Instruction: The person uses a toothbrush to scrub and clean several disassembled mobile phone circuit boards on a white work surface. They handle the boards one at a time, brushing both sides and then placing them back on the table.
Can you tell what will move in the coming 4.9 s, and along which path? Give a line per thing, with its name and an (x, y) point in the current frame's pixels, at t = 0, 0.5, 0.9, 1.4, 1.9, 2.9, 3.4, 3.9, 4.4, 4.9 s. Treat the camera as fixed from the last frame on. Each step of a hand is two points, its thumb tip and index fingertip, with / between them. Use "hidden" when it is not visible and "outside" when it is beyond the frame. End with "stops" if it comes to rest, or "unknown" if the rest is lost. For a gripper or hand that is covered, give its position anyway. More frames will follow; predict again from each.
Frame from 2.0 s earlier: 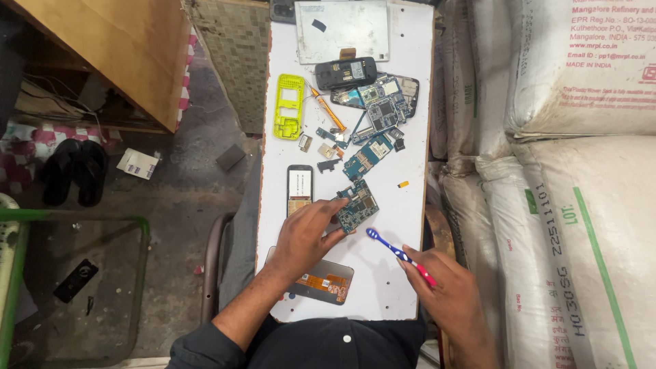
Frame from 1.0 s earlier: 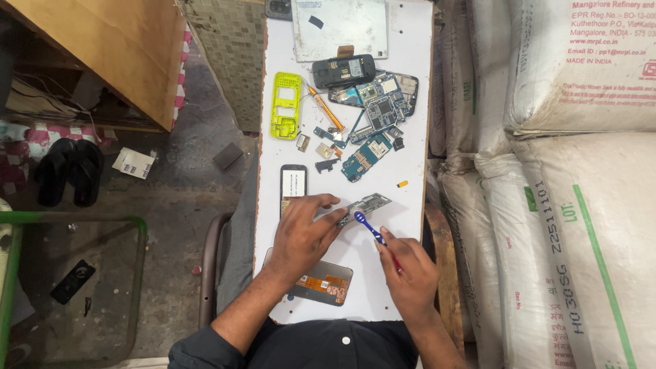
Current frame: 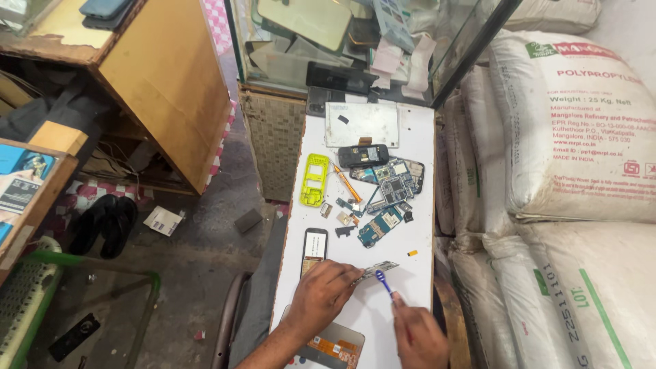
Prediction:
blue and pink toothbrush: (395, 300) (398, 299) (402, 299) (404, 301) (404, 306) (417, 295) (402, 280) (385, 299) (391, 313) (386, 330)
dark green circuit board: (373, 271) (373, 273) (372, 275) (373, 275) (374, 275) (369, 275) (368, 285) stops
right hand: (394, 309)/(395, 304) (397, 306)/(400, 306) (402, 307)/(405, 305) (403, 312)/(406, 319) (400, 312)/(402, 301) (406, 304)/(415, 288) (394, 292)/(390, 278) (380, 304)/(382, 288) (392, 327)/(390, 304) (382, 330)/(386, 329)

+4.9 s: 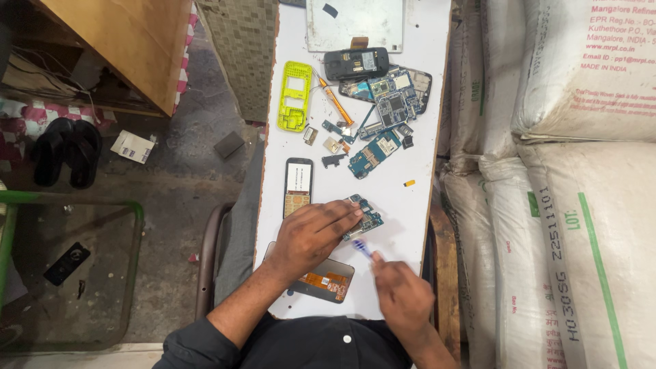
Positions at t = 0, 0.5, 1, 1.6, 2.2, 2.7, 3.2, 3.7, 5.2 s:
blue and pink toothbrush: (379, 263) (431, 239) (389, 257) (426, 248) (402, 251) (399, 228) (428, 219) (425, 206) (381, 235)
dark green circuit board: (357, 217) (356, 217) (356, 216) (356, 217) (355, 217) (361, 223) (384, 216) (375, 222) (363, 207)
left hand: (347, 228)/(361, 215) (346, 226)/(359, 212) (346, 224)/(361, 211) (344, 227)/(358, 213) (343, 228)/(356, 214) (348, 236)/(363, 223) (362, 251)/(362, 208) (361, 247)/(357, 198) (355, 233)/(349, 190)
right hand: (375, 263)/(379, 263) (421, 244)/(433, 228) (383, 257)/(386, 244) (415, 253)/(420, 238) (396, 254)/(399, 240) (386, 241)/(387, 242) (409, 229)/(415, 228) (407, 212)/(410, 217) (380, 244)/(377, 221)

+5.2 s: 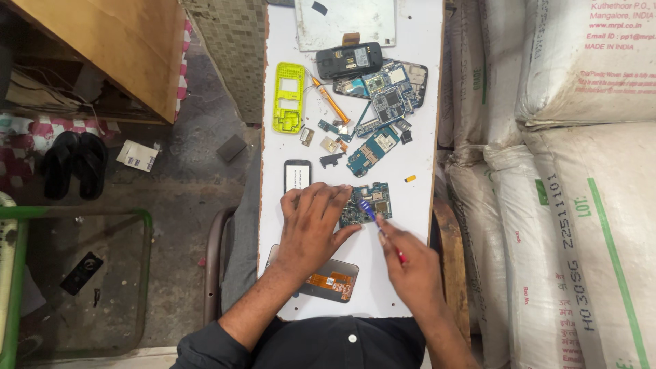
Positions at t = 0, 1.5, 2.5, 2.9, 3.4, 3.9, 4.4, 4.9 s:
blue and pink toothbrush: (383, 232) (398, 227) (381, 224) (361, 229) (382, 224) (387, 224) (385, 223) (399, 244)
right hand: (383, 241)/(379, 218) (397, 233)/(400, 214) (382, 235)/(384, 217) (367, 240)/(365, 217) (381, 233)/(379, 215) (386, 234)/(388, 214) (389, 231)/(387, 215) (396, 248)/(397, 235)

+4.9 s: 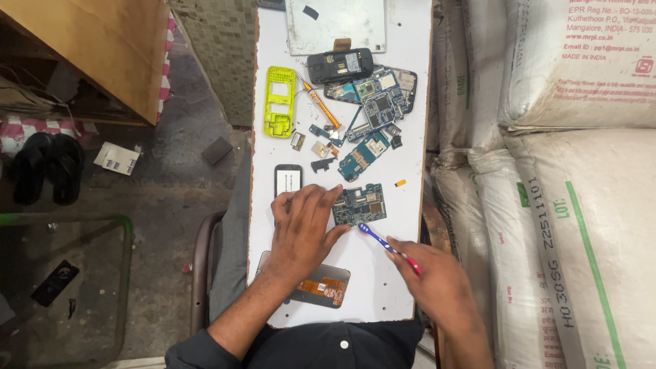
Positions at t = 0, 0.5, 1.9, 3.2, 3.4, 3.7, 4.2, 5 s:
blue and pink toothbrush: (391, 248) (369, 226) (375, 220) (378, 237) (373, 248) (383, 244) (401, 232) (385, 218)
left hand: (346, 231)/(338, 189) (345, 231)/(337, 188) (345, 231)/(338, 189) (346, 231)/(344, 198) (345, 231)/(344, 203) stops
right hand: (388, 253)/(389, 240) (370, 234)/(371, 216) (376, 228)/(377, 210) (380, 245)/(380, 230) (379, 260)/(378, 237) (389, 251)/(389, 234) (402, 240)/(403, 222) (388, 235)/(386, 211)

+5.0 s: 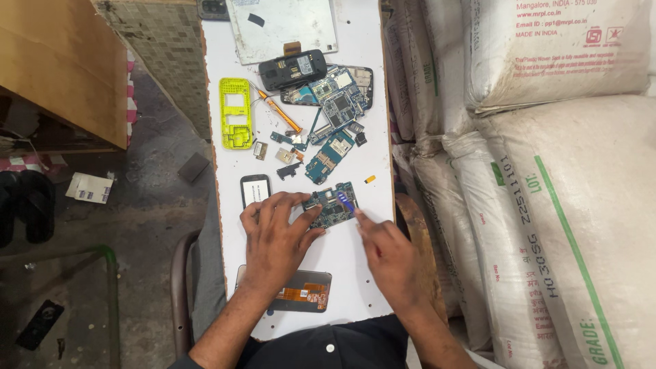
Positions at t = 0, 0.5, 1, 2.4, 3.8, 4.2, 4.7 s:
blue and pink toothbrush: (359, 217) (348, 219) (353, 225) (378, 226) (343, 234) (334, 236) (341, 238)
left hand: (321, 236)/(317, 211) (322, 235)/(314, 203) (322, 236)/(305, 193) (321, 236)/(318, 210) (323, 236)/(318, 203) (324, 235)/(313, 197) (325, 235)/(312, 195)
right hand: (364, 233)/(359, 211) (357, 233)/(344, 209) (360, 239)/(349, 220) (379, 240)/(374, 221) (350, 251)/(338, 230) (346, 249)/(334, 233) (351, 255)/(339, 233)

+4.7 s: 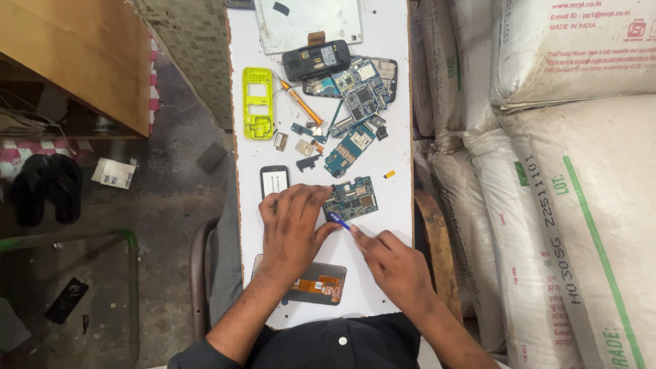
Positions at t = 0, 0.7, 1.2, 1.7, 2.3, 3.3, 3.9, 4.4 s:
blue and pink toothbrush: (355, 233) (398, 224) (382, 223) (369, 226) (368, 217) (354, 235) (362, 236) (373, 229)
right hand: (365, 250)/(354, 227) (396, 241)/(395, 232) (384, 242)/(381, 222) (369, 234)/(366, 226) (367, 227)/(367, 227) (360, 237)/(355, 218) (366, 246)/(364, 226) (380, 233)/(377, 219)

